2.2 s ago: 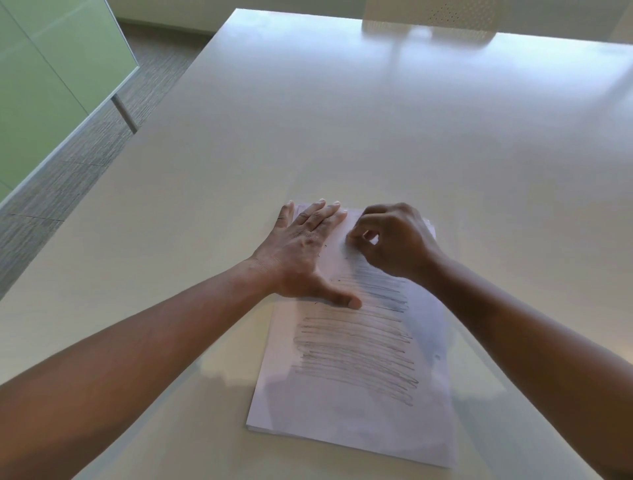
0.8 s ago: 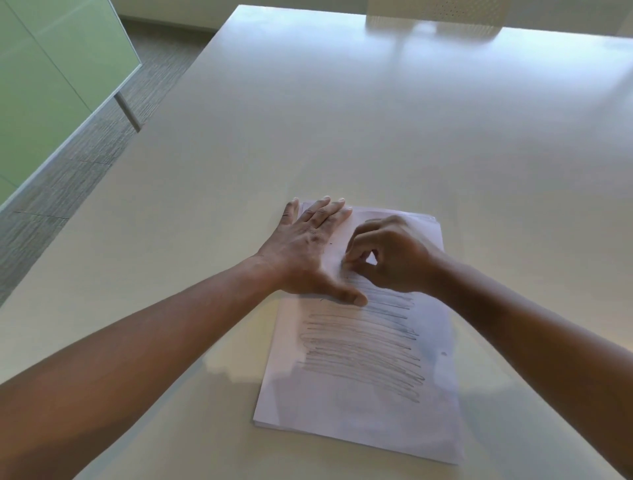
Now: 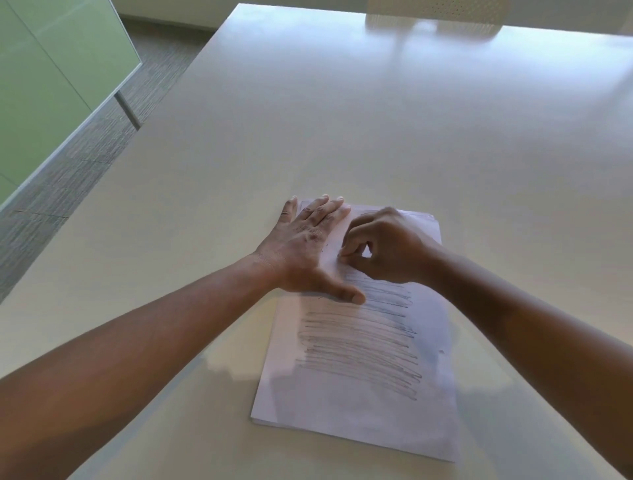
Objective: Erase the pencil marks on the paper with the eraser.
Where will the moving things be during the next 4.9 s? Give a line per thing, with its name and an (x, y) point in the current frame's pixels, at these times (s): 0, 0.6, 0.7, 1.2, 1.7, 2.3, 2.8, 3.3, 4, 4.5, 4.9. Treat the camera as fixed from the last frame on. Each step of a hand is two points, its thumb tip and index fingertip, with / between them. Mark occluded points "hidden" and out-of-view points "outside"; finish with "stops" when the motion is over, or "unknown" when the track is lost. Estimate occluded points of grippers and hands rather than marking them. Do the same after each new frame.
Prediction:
small eraser: (341, 257) (384, 239) (384, 241) (384, 244) (364, 229) (357, 249) (363, 227) (352, 245) (358, 242) (355, 241) (360, 230)
left hand: (363, 295)/(345, 202) (363, 295)/(347, 202) (363, 295)/(346, 202) (391, 287)/(370, 200) (390, 290)/(368, 197) (392, 291)/(369, 198) (390, 290)/(367, 198) (391, 292)/(366, 196) (390, 290)/(366, 196) (384, 289)/(365, 199) (384, 289)/(363, 199)
right hand: (349, 255)/(351, 258) (388, 237)/(384, 237) (388, 238)/(382, 239) (388, 239)/(381, 241) (373, 230)/(363, 233) (367, 248)/(360, 250) (373, 226)/(362, 227) (358, 247)/(354, 251) (369, 243)/(368, 249) (367, 241)/(362, 246) (368, 233)/(364, 237)

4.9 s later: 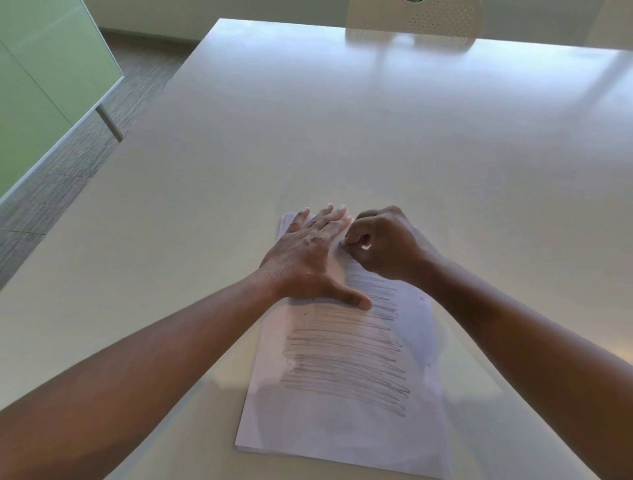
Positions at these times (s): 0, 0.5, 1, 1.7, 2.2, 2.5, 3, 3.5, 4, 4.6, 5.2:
small eraser: (344, 243) (350, 256) (347, 255) (338, 245) (347, 249) (355, 254) (358, 249) (347, 269) (343, 277) (352, 253) (351, 252)
left hand: (370, 303)/(347, 212) (374, 304)/(357, 214) (375, 305)/(357, 212) (375, 307)/(343, 202) (372, 309)/(351, 207) (374, 306)/(359, 213) stops
right hand: (353, 246)/(349, 250) (357, 259)/(353, 262) (354, 256)/(349, 259) (346, 245)/(345, 248) (352, 249)/(356, 252) (363, 253)/(366, 256) (366, 247)/(369, 253) (355, 271)/(358, 277) (349, 278)/(355, 286) (360, 254)/(362, 259) (358, 253)/(356, 257)

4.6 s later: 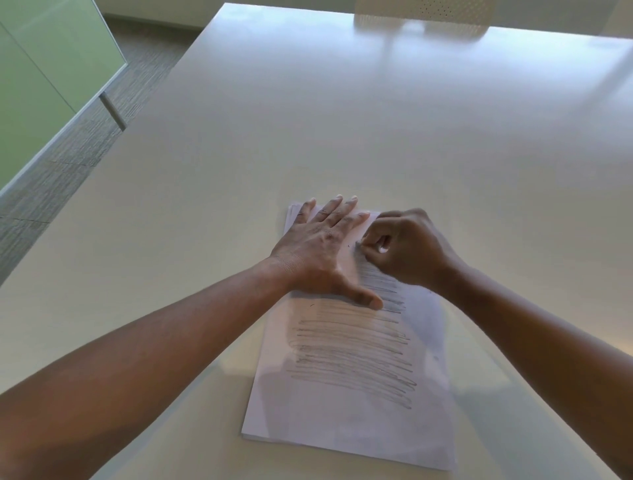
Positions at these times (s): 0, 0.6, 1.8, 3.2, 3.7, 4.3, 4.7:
small eraser: (360, 244) (358, 244) (369, 243) (360, 268) (358, 280) (381, 235) (365, 241)
right hand: (368, 245)/(370, 251) (365, 245)/(363, 249) (374, 245)/(373, 249) (367, 272)/(366, 275) (366, 287)/(364, 288) (385, 237)/(383, 240) (371, 242)/(368, 247)

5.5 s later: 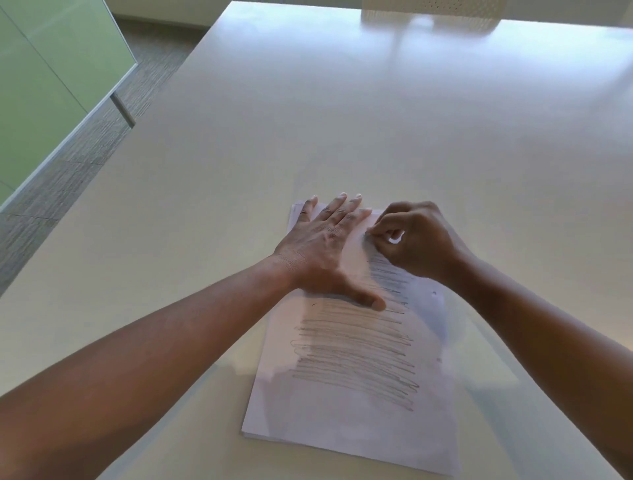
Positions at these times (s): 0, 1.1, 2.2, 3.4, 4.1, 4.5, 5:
small eraser: (370, 234) (370, 258) (377, 250) (411, 217) (404, 218) (401, 212) (396, 212)
left hand: (381, 302)/(367, 205) (384, 303)/(376, 208) (382, 299)/(373, 206) (296, 204)/(304, 198) (316, 278)/(322, 197) (310, 271)/(322, 199) (309, 271)/(320, 199)
right hand: (375, 236)/(371, 238) (384, 257)/(375, 267) (381, 248)/(377, 252) (420, 224)/(406, 217) (409, 214)/(397, 213) (408, 208)/(395, 205) (401, 207)/(389, 204)

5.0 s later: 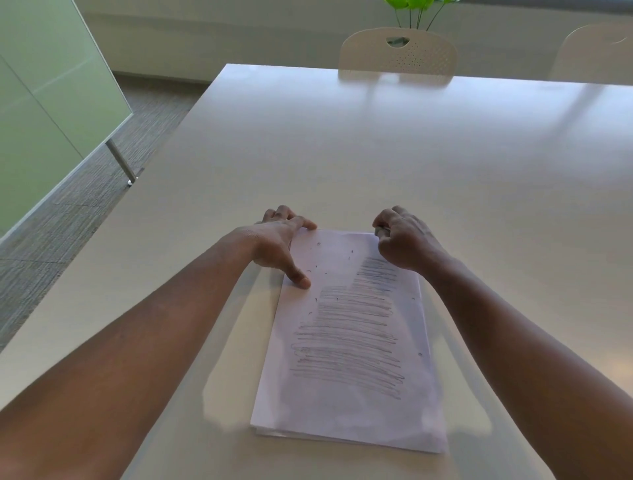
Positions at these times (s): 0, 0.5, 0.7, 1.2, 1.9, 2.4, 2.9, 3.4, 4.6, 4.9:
small eraser: (379, 232) (373, 233) (365, 244) (363, 255) (367, 255) (366, 257) (364, 273) (360, 285) (370, 267) (376, 254)
left hand: (308, 285)/(314, 224) (327, 285)/(320, 219) (367, 289)/(351, 223) (381, 307)/(361, 233) (381, 308)/(363, 234) (381, 308)/(362, 233) (380, 308)/(361, 233) (381, 308)/(363, 233) (380, 308)/(369, 238) (380, 307)/(369, 239)
right hand: (383, 227)/(373, 226) (372, 231)/(367, 227) (365, 243)/(362, 241) (365, 256)/(362, 258) (370, 256)/(365, 259) (371, 258)/(369, 260) (370, 277)/(365, 279) (370, 287)/(363, 291) (375, 270)/(370, 273) (377, 257)/(374, 259)

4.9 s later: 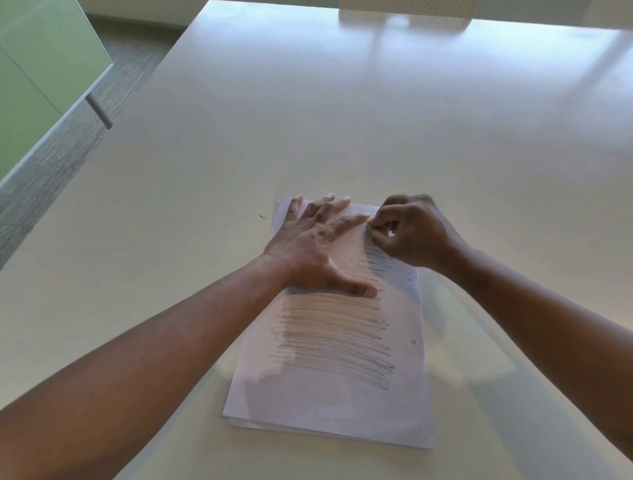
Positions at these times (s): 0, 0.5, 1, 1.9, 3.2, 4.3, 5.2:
small eraser: (371, 228) (373, 230) (365, 244) (375, 231) (374, 239) (362, 267) (373, 256)
left hand: (373, 287)/(364, 210) (373, 288)/(364, 209) (372, 288)/(364, 208) (373, 288)/(363, 206) (400, 296)/(372, 201) (399, 298)/(373, 201) (399, 296)/(379, 204)
right hand: (372, 230)/(369, 233) (377, 231)/(375, 233) (370, 249)/(368, 253) (378, 232)/(374, 231) (381, 244)/(375, 244) (370, 273)/(368, 275) (383, 261)/(379, 262)

